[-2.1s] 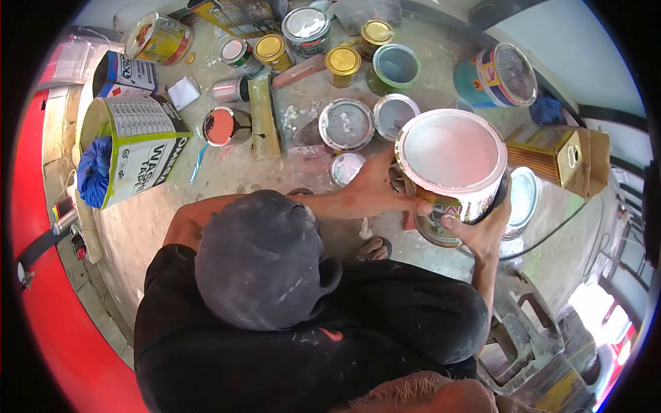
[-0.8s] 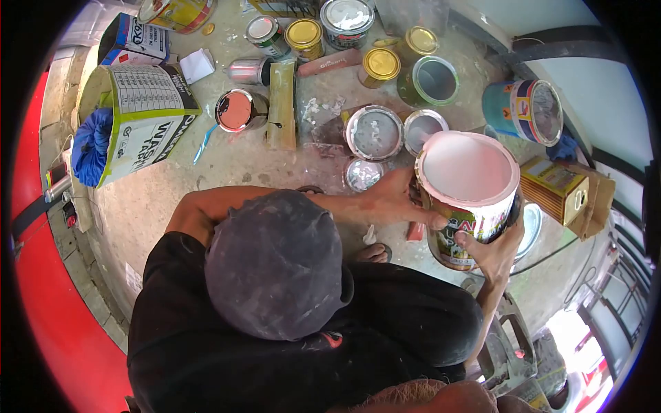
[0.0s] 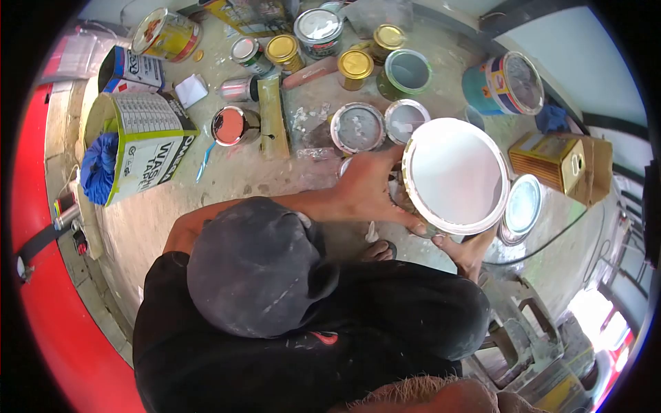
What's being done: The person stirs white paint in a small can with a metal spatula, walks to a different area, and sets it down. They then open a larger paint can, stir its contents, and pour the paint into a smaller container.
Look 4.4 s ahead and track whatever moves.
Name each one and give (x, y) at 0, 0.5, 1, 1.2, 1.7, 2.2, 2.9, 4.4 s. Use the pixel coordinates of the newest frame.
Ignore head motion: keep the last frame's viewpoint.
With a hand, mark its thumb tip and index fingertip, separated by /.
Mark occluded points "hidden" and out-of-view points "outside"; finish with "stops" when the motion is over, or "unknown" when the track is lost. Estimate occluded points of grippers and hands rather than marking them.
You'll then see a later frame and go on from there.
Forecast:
large open yellow-labelled can of white paint: (452, 181) (505, 204) (521, 49) (495, 46) (483, 40) (467, 44) (461, 51) (461, 51)
long metal spatula: hidden hidden (434, 130) (434, 130) (434, 130) (434, 130) (429, 128) (420, 119)
left hand: (418, 229)/(416, 151) (446, 251)/(486, 142) (492, 38)/(501, 3) (468, 19)/outside (464, 23)/outside (441, 41)/(452, 13) (420, 44)/(409, 2) (218, 347)/(235, 234)
right hand: (433, 234)/(481, 186) (451, 254)/(501, 205) (505, 69)/(554, 68) (493, 38)/(537, 37) (472, 46)/(496, 35) (447, 54)/(491, 47) (423, 124)/(426, 125) (409, 119)/(420, 118)

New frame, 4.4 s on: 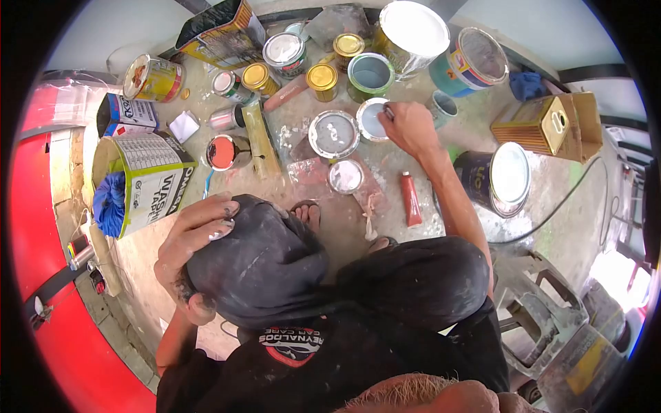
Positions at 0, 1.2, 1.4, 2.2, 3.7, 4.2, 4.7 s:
left hand: (206, 309)/(221, 224) (201, 310)/(219, 226) (199, 307)/(219, 227) (193, 302)/(208, 228) stops
right hand: (377, 115)/(388, 113) (380, 109)/(386, 116) (378, 115)/(388, 116) (381, 113)/(392, 114) (385, 108)/(391, 113) (388, 107)/(392, 116) (383, 113)/(391, 118)

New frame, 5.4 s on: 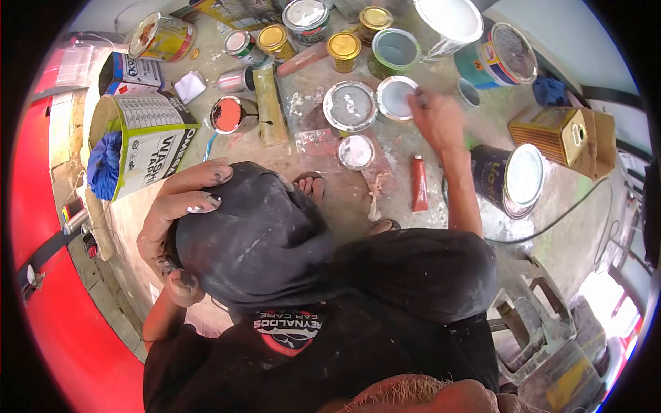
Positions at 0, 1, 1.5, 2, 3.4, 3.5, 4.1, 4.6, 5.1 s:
long metal spatula: (416, 96) (457, 105) (457, 105) (447, 103) (447, 133) (453, 135) (395, 103) (418, 112) (412, 112)
gray paint-stained can lid: (350, 104) (350, 104) (350, 104) (350, 104) (351, 81) (348, 80) (338, 86) (337, 89) (338, 92)
left hand: (181, 288)/(210, 201) (172, 292)/(208, 202) (175, 292)/(210, 202) (205, 147)/(228, 122) (338, 85)/(335, 85) (336, 86)/(335, 87) (331, 90)/(331, 94) (330, 89)/(331, 92) (331, 95)/(330, 98)
right hand: (406, 95)/(415, 97) (496, 101)/(490, 105) (495, 104)/(488, 107) (470, 97)/(466, 108) (474, 141)/(465, 148) (480, 138)/(470, 146) (377, 101)/(386, 102) (451, 101)/(447, 107) (454, 101)/(447, 106)

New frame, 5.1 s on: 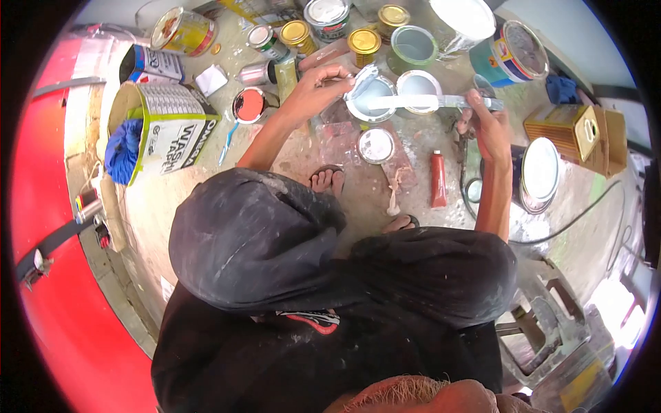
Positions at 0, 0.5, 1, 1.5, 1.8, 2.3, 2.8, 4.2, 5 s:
long metal spatula: (432, 101) (432, 103) (428, 102) (428, 97) (423, 93) (425, 101) (430, 104) (433, 92) (442, 84)
small green paint can with white rim: (371, 100) (371, 100) (371, 100) (371, 100) (371, 100) (371, 100) (371, 100) (375, 100) (342, 79)
gray paint-stained can lid: (360, 82) (378, 84) (381, 85) (373, 83) (370, 83) (373, 81) (378, 71) (380, 98) (341, 74)
left hand: (354, 83)/(353, 87) (353, 86)/(351, 90) (352, 88)/(350, 90) (350, 85)/(350, 88) (350, 86)/(349, 89) (356, 87)/(355, 86) (360, 86)/(355, 77) (380, 129)/(382, 67) (351, 97)/(330, 43)
right hand: (471, 91)/(465, 96) (468, 97)/(459, 105) (464, 98)/(454, 106) (469, 99)/(461, 103) (469, 95)/(460, 100) (457, 93)/(450, 102) (459, 97)/(452, 107) (426, 90)/(437, 97) (436, 77)/(443, 89)

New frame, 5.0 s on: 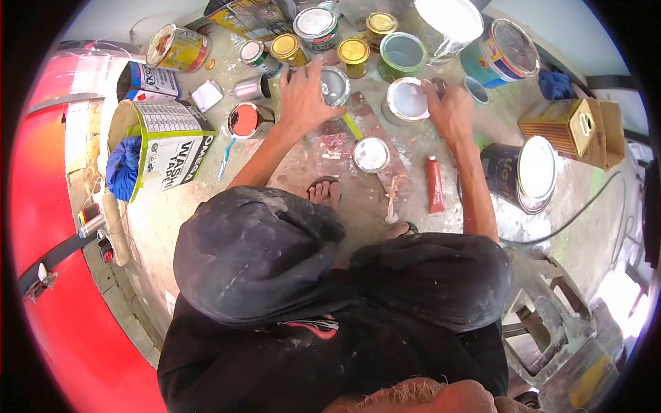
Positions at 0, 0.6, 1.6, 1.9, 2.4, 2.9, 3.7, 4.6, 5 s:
long metal spatula: (432, 90) (430, 91) (471, 112) (457, 122) (465, 141) (423, 131) (447, 140) (441, 151) (430, 144)
small green paint can with white rim: (332, 91) (326, 76) (316, 76) stops
gray paint-stained can lid: (329, 87) (320, 70) (311, 69) stops
left hand: (343, 108)/(318, 56) (332, 92)/(309, 44) (332, 94)/(291, 47) (277, 127)/(274, 88) (180, 172)/(248, 128) (197, 147)/(250, 129) (188, 130)/(256, 120) (166, 160)/(253, 127) (163, 163)/(248, 147)
right hand: (425, 83)/(433, 94) (428, 85)/(435, 97) (502, 109)/(492, 117) (483, 125)/(472, 131) (493, 154)/(483, 156) (425, 156)/(420, 138) (457, 154)/(454, 145) (465, 178)/(458, 174) (461, 174)/(455, 171)

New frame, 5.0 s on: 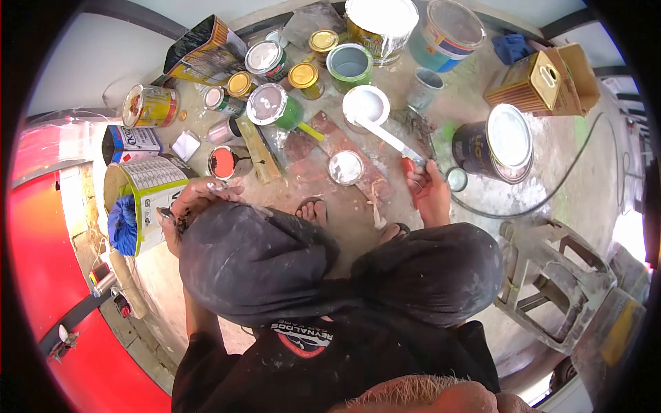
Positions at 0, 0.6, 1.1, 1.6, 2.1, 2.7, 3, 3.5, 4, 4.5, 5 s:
large open yellow-labelled can of white paint: (380, 27) (380, 27) (380, 27) (380, 27) (380, 27) (380, 27) (380, 27) (380, 27) (380, 27) (376, 17) (384, 10)
long metal spatula: (396, 144) (396, 128) (401, 130) (396, 126) (391, 125) (401, 114) (440, 68) (445, 21) (440, 27) stops
gray paint-stained can lid: (266, 104) (266, 104) (270, 101) (257, 94) (250, 107) (330, 136) stops
left hand: (151, 217)/(218, 190) (257, 142)/(238, 116) (278, 115)/(261, 84) (257, 99)/(252, 101) (236, 107)/(240, 109) (311, 130)/(320, 131) (316, 137)/(318, 139) (320, 146)/(315, 135) (327, 143)/(325, 128) (356, 44)/(342, 10) (359, 39)/(358, 2)
right hand: (433, 164)/(426, 163) (438, 154)/(429, 154) (440, 158)/(433, 158) (436, 155)/(427, 155) (431, 153)/(420, 154) (438, 146)/(427, 146) (468, 111)/(460, 105) (462, 46)/(452, 40) (437, 61)/(434, 60) (377, 45)/(398, 17) (384, 45)/(409, 9)

